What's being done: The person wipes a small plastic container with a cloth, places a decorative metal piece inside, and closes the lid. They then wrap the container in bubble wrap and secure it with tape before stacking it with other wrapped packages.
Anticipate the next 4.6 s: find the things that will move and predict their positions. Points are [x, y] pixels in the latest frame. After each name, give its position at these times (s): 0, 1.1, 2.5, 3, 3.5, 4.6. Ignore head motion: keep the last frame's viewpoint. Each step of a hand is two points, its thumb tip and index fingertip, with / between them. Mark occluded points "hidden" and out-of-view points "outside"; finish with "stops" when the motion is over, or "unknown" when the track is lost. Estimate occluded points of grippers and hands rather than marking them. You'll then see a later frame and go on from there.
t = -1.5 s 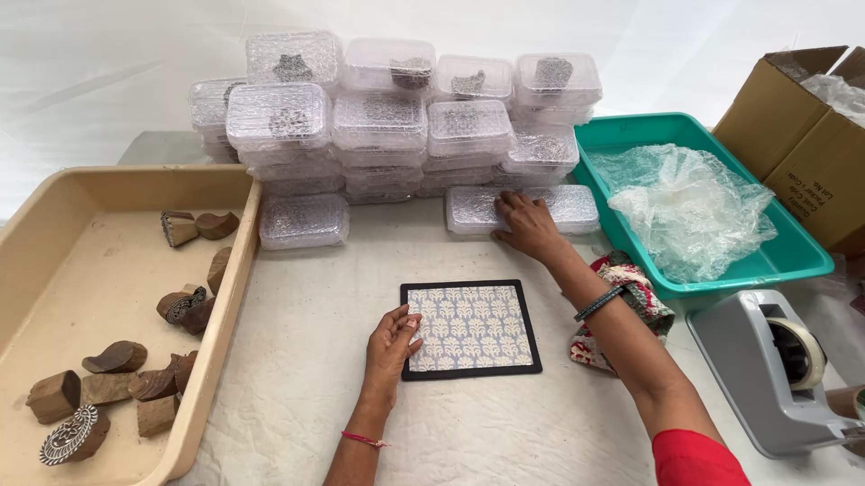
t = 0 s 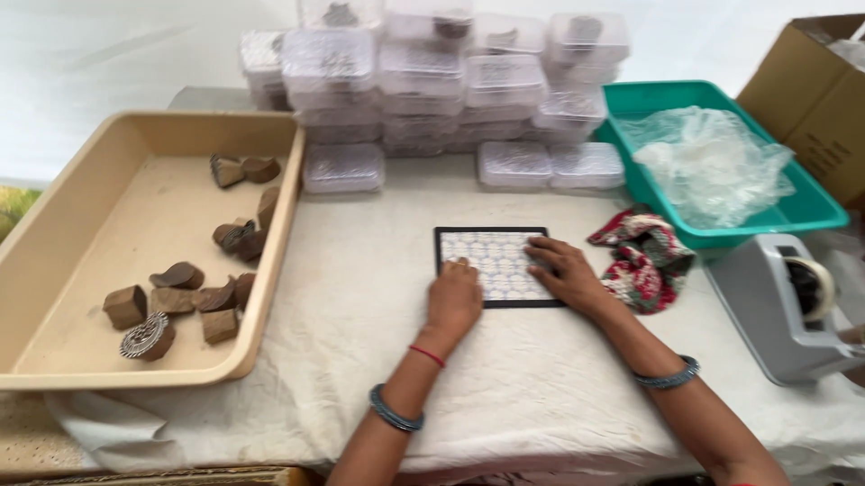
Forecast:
clear lilac hinged plastic container: hidden hidden outside hidden hidden [513, 268]
left hand: [477, 285]/[474, 277] [474, 289]/[470, 284] outside outside unknown
right hand: [529, 271]/[526, 251] [528, 276]/[524, 253] [520, 299]/[513, 272] [515, 301]/[505, 272] [512, 305]/[504, 277] [534, 251]/[533, 228]

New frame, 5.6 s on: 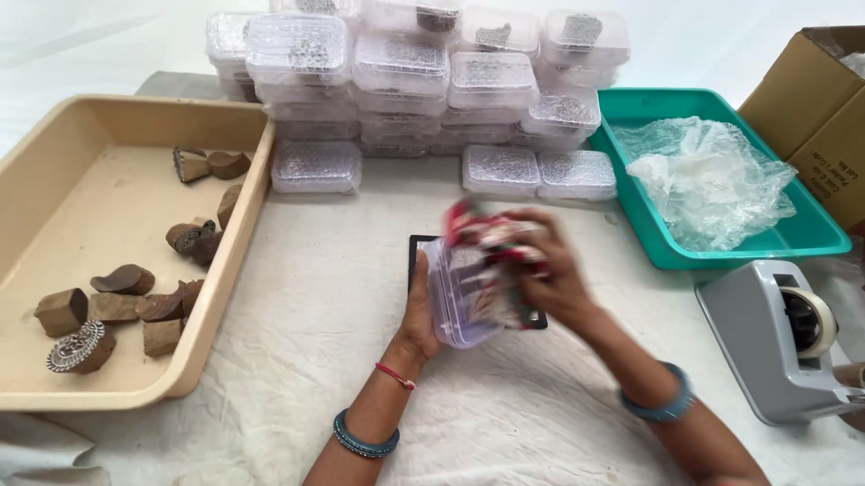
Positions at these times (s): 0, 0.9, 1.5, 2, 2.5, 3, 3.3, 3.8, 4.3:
clear lilac hinged plastic container: [457, 293] [452, 298] [446, 276] [458, 274] [508, 266] [479, 282] [481, 289] [486, 333] [485, 328]
red, green and white floral cloth: [497, 263] [483, 303] [622, 287] [622, 287] [622, 287] [622, 287] [619, 286] [473, 253] [475, 266]
left hand: [413, 254]/[470, 247] [421, 258]/[452, 238] [396, 256]/[432, 235] [414, 257]/[441, 239] [465, 303]/[460, 261] [440, 259]/[460, 267] [443, 263]/[457, 265] [473, 294]/[466, 267] [477, 297]/[465, 261]
right hand: [510, 267]/[506, 240] [498, 333]/[494, 313] [463, 331]/[475, 268] [480, 325]/[488, 264] [588, 201]/[558, 219] [542, 263]/[543, 231] [619, 308]/[622, 265] [469, 274]/[461, 244] [476, 276]/[468, 255]

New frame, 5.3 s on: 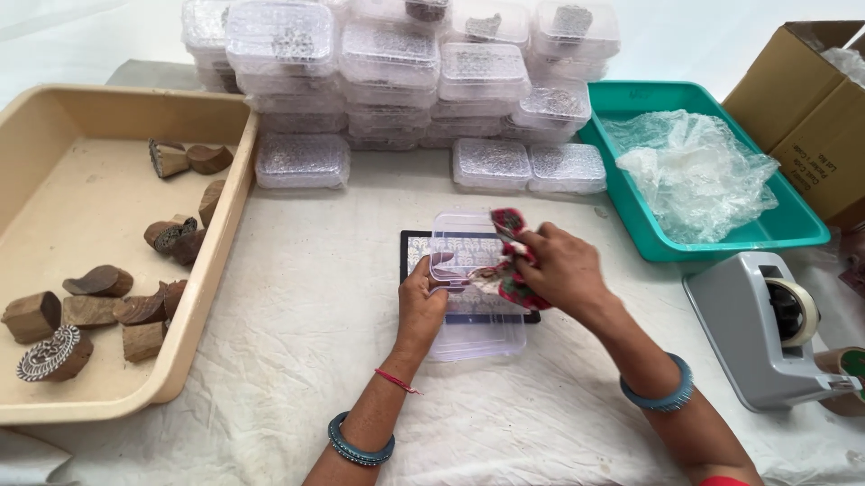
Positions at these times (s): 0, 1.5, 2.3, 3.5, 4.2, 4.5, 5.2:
clear lilac hinged plastic container: [476, 290] [462, 272] [428, 252] [467, 269] [425, 248] [434, 248] [449, 252]
red, green and white floral cloth: [512, 263] [484, 293] [499, 278] [549, 279] [469, 304] [543, 239] [478, 305]
left hand: [441, 293]/[452, 254] [442, 267]/[446, 248] [387, 248]/[399, 242] [431, 260]/[439, 253] [411, 261]/[418, 259] [417, 262]/[421, 253] [415, 261]/[433, 250]
right hand: [520, 254]/[522, 233] [476, 321]/[474, 271] [520, 271]/[523, 239] [545, 271]/[535, 247] [471, 329]/[476, 305] [547, 236]/[552, 221] [472, 328]/[463, 320]

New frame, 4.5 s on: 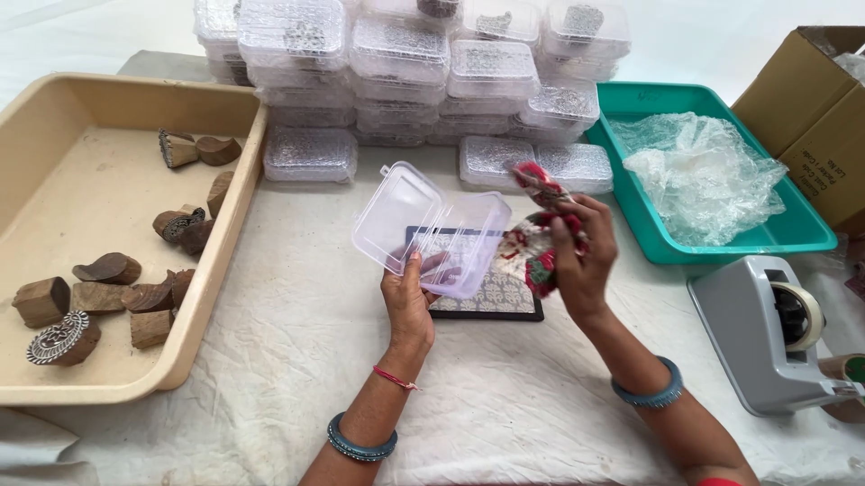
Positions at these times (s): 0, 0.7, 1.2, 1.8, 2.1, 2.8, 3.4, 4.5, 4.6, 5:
clear lilac hinged plastic container: [434, 239] [449, 244] [443, 230] [484, 299] [446, 319] [451, 294] [473, 286] [458, 312] [455, 300] [463, 286]
red, green and white floral cloth: [543, 232] [476, 297] [462, 303] [559, 203] [431, 277] [472, 287] [571, 264] [462, 271] [481, 266] [507, 280]
left hand: [417, 253]/[421, 244] [415, 252]/[433, 241] [432, 250]/[448, 239] [466, 276]/[456, 242] [443, 269]/[423, 237] [459, 271]/[400, 217] [451, 265]/[419, 219] [455, 272]/[440, 230] [457, 273]/[439, 229] [463, 273]/[439, 228]
right hand: [548, 229]/[553, 214] [470, 320]/[461, 312] [473, 304]/[473, 281] [591, 201]/[583, 183] [447, 313]/[430, 289] [473, 279]/[475, 266] [578, 256]/[569, 244] [448, 302]/[454, 287] [461, 289]/[470, 278] [497, 263]/[503, 249]

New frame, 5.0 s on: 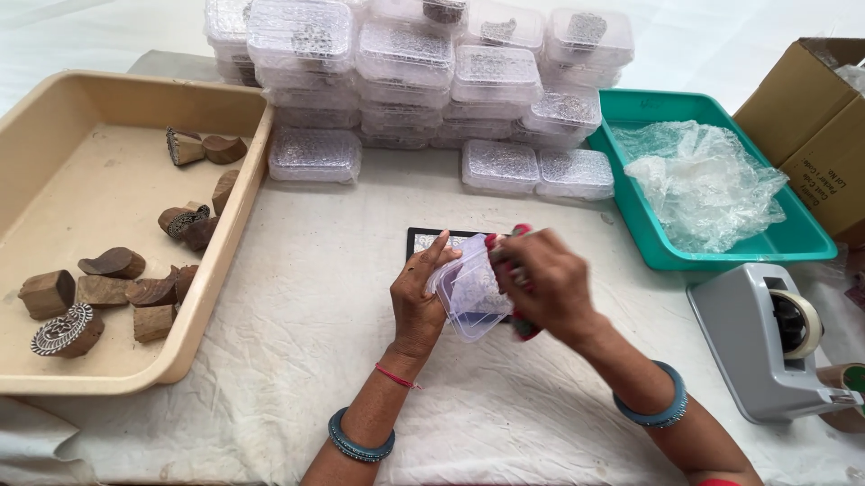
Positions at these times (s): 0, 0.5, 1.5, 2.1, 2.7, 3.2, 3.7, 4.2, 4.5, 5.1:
clear lilac hinged plastic container: [470, 289] [452, 269] [487, 285] [434, 230] [440, 229] [465, 246] [479, 273] [481, 267] stops
red, green and white floral cloth: [514, 283] [549, 290] [544, 267] [516, 296] [506, 275] [492, 348] [684, 314] [684, 314] [684, 314] [666, 315]
left hand: [470, 276]/[447, 230] [416, 251]/[414, 234] [479, 285]/[468, 250] [416, 253]/[430, 256] [434, 255]/[441, 240] [443, 255]/[440, 238] [451, 247]/[454, 240] [436, 242]/[422, 216] [446, 267]/[428, 231] [470, 309]/[431, 232]
right hand: [504, 266]/[510, 252] [561, 279]/[553, 266] [545, 255]/[520, 237] [525, 294]/[520, 278] [507, 270]/[505, 264] [515, 335]/[506, 327] [590, 301]/[592, 267] [509, 315]/[500, 281] [507, 311]/[501, 296] [648, 306]/[647, 280]

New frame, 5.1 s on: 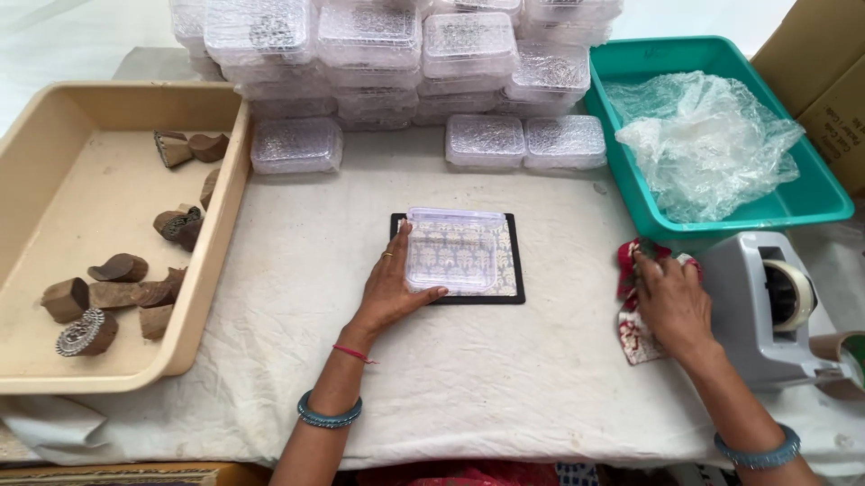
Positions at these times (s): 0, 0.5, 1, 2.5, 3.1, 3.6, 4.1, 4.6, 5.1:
clear lilac hinged plastic container: [454, 252] [459, 244] [456, 247] [455, 246] [457, 238] [451, 242] [454, 244] [453, 243] [459, 235]
red, green and white floral cloth: [649, 297] [458, 282] [465, 273] [467, 276] [458, 282] [558, 292] [597, 306] [633, 298] [633, 298]
right hand: [634, 285]/[635, 258] [452, 270]/[428, 250] [450, 266]/[462, 259] [482, 304]/[466, 267] [452, 301]/[428, 271] [551, 293]/[533, 266] [587, 295]/[585, 259] [475, 221]/[486, 207] [550, 238]/[554, 223]

